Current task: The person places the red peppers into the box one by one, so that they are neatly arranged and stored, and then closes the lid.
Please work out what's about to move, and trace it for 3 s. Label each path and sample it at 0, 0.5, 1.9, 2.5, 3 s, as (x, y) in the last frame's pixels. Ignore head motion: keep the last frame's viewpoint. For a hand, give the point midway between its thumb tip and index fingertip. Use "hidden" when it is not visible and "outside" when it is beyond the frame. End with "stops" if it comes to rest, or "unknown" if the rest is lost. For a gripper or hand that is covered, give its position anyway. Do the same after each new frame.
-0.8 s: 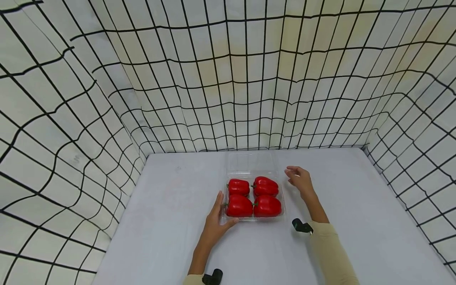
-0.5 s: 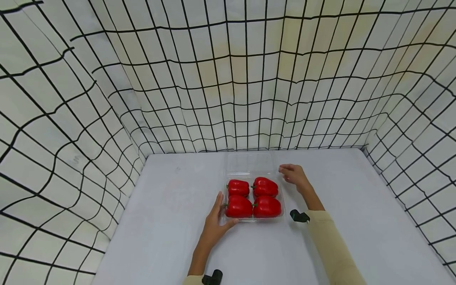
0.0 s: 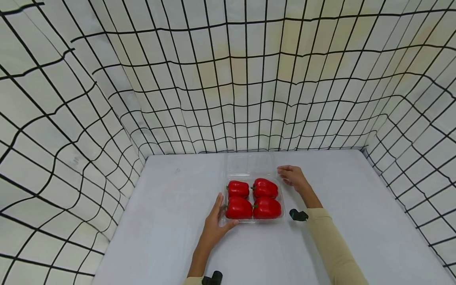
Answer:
clear plastic hinged box lid: (252, 162) (252, 152) (253, 196) stops
right hand: (269, 169) (270, 168) (278, 193) (276, 219) (276, 219)

